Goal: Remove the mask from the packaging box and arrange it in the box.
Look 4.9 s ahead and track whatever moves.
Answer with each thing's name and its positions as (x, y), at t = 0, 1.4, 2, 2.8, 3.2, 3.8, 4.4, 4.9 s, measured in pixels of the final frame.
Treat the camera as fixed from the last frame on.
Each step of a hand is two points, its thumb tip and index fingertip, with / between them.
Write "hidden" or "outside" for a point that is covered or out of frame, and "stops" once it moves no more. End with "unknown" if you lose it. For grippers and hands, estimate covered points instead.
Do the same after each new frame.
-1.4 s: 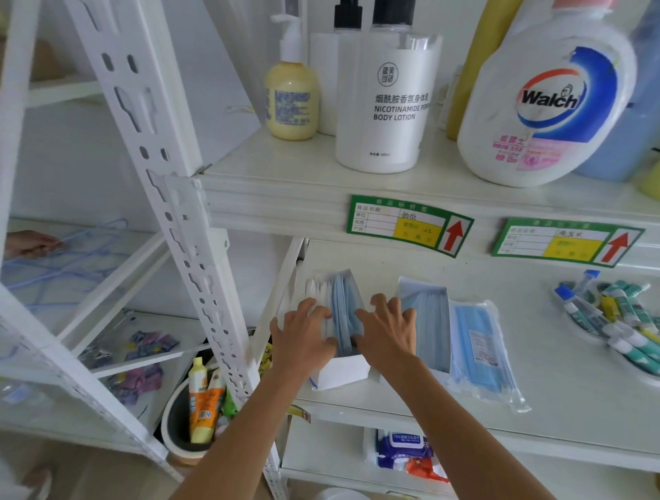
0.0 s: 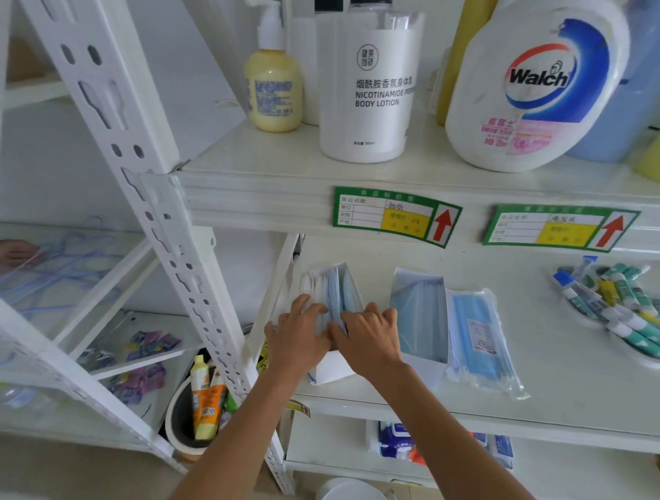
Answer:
blue face mask: (345, 294) (341, 295) (344, 292) (453, 280) (431, 297) (432, 287) (414, 287) (415, 287)
left hand: (333, 325)/(324, 309) (338, 316)/(326, 316) (323, 322)/(331, 315) (318, 314)/(328, 310) (400, 334)/(410, 313) (411, 328)/(409, 324) (399, 332)/(409, 296) (414, 318)/(410, 301)
right hand: (338, 319)/(348, 335) (345, 316)/(339, 320) (328, 318)/(341, 319) (470, 292)/(472, 286) (444, 312)/(444, 308) (427, 305)/(425, 305) (408, 320)/(410, 311) (423, 330)/(415, 315)

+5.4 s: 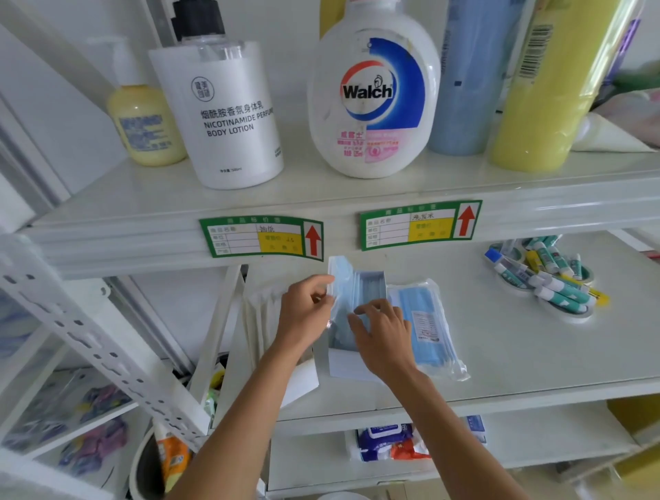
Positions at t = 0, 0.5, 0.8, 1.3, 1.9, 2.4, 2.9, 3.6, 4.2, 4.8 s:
blue face mask: (341, 292) (354, 291) (355, 289) (348, 295) (354, 303) hidden hidden hidden hidden hidden
left hand: (329, 296)/(335, 277) (340, 316)/(343, 304) (339, 317)/(347, 318) (333, 315)/(337, 301) (338, 319)/(342, 314) (377, 337)/(347, 327) (357, 332)/(344, 338) (360, 325)/(350, 295) (355, 330)/(351, 304) (338, 329)/(336, 310)
right hand: (351, 313)/(354, 314) (366, 303)/(372, 315) (360, 309)/(363, 292) (349, 300)/(356, 289) (366, 323)/(375, 305) (387, 337)/(384, 349) (387, 338)/(383, 346) (377, 334)/(377, 313) (374, 337)/(378, 310) (372, 336)/(377, 316)

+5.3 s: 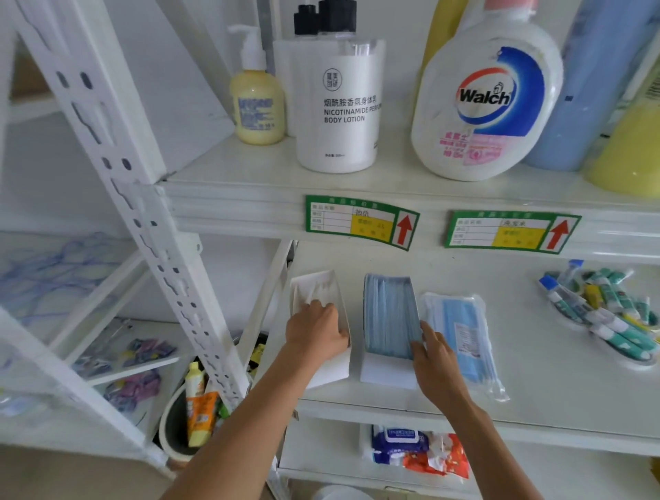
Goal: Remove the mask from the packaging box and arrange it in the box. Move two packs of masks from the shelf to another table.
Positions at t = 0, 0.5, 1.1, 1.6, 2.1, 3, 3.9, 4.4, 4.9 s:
plastic pack of blue masks: (464, 339) (464, 339) (464, 339) (464, 339) (464, 339) (458, 337) (524, 344) (569, 371) outside
plastic pack of blue masks: hidden hidden hidden hidden hidden hidden (479, 328) (499, 337) (604, 451)
left hand: (343, 330)/(329, 320) (325, 319)/(321, 306) (333, 327)/(345, 309) (337, 322)/(342, 306) (321, 320)/(301, 294) (311, 318)/(310, 300) (440, 336)/(441, 312) (507, 372)/(513, 372) outside/(586, 485)
right hand: (417, 340)/(419, 322) (415, 344)/(414, 325) (415, 343)/(415, 324) (415, 344)/(416, 325) (408, 339)/(411, 323) (451, 348)/(481, 353) (505, 359)/(509, 358) (540, 386)/(549, 381) outside

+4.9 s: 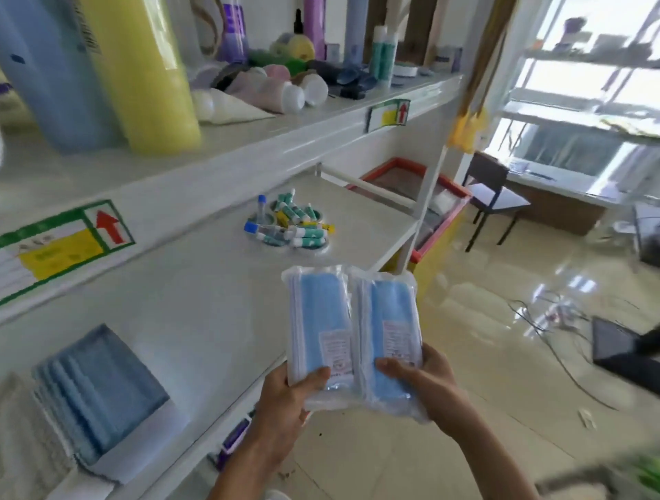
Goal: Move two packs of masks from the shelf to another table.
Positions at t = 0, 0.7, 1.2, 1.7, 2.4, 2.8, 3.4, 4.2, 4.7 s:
plastic pack of blue masks: (390, 338) (613, 377) (616, 301) (605, 256) (584, 242) (589, 212) (590, 185) (591, 158) (591, 143)
plastic pack of blue masks: (322, 332) (518, 335) (538, 265) (542, 234) (535, 232) (551, 201) (559, 173) (563, 153) (562, 139)
left hand: (337, 378)/(328, 360) (520, 363)/(503, 350) (535, 282)/(525, 279) (538, 246)/(533, 247) (537, 240)/(521, 244) (550, 208)/(544, 212) (559, 178)/(553, 182) (563, 156)/(559, 159) (563, 142)/(558, 146)
right hand: (378, 363)/(385, 348) (594, 392)/(602, 383) (598, 306)/(603, 308) (590, 261)/(595, 264) (574, 245)/(576, 249) (579, 214)/(581, 219) (583, 186)/(584, 191) (585, 159)/(587, 163) (585, 143)/(588, 147)

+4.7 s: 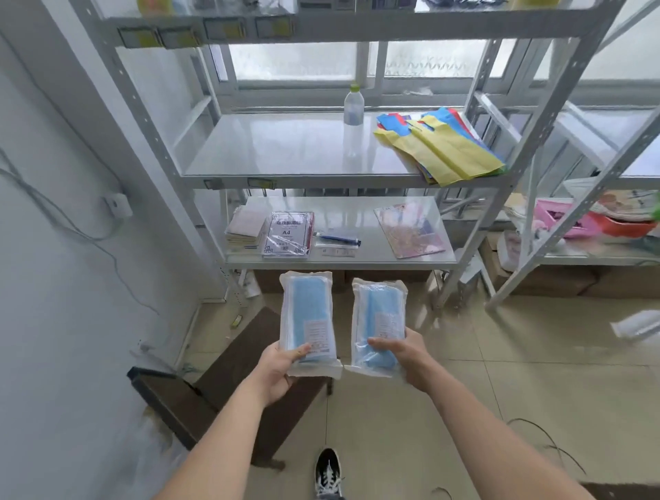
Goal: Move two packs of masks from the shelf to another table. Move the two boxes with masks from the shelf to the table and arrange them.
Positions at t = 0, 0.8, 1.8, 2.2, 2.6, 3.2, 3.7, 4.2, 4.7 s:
plastic pack of blue masks: (378, 326) (356, 188) (293, 136) (279, 145) hidden hidden hidden hidden hidden
plastic pack of blue masks: (308, 321) (304, 212) (245, 165) (245, 158) (275, 154) stops
left hand: (311, 348)/(309, 340) (315, 210)/(312, 213) (257, 152)/(251, 161) (248, 145)/(243, 156) (269, 146)/(261, 143) (273, 146)/(270, 144) (273, 147)/(259, 143) (298, 134)/(295, 122) (441, 177)/(447, 175)
right hand: (366, 343)/(376, 331) (351, 197)/(355, 196) (285, 146)/(291, 147) (277, 143)/(280, 151) (287, 135)/(287, 147) (288, 140)/(287, 149) (289, 137)/(287, 148) (323, 143)/(325, 143) (460, 180)/(470, 185)

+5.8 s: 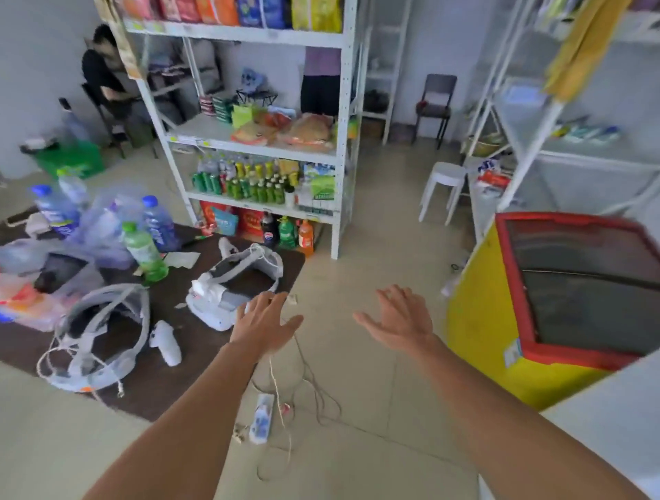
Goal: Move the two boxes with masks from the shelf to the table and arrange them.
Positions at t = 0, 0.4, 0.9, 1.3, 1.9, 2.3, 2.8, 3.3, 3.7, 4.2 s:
left hand: (300, 313)/(285, 291) (339, 269)/(328, 251) (378, 216)/(371, 206) (415, 193)/(407, 187) (417, 154)/(411, 152) (432, 131)/(428, 129) (436, 110)/(432, 109) (455, 92)/(454, 92) (492, 81)/(491, 83) (517, 73)/(519, 80)
right hand: (358, 312)/(378, 298) (388, 277)/(405, 270) (412, 222)/(429, 221) (441, 199)/(455, 200) (444, 156)/(455, 158) (449, 136)/(459, 139) (450, 117)/(458, 117) (470, 91)/(477, 100) (506, 81)/(505, 86) (534, 82)/(538, 93)

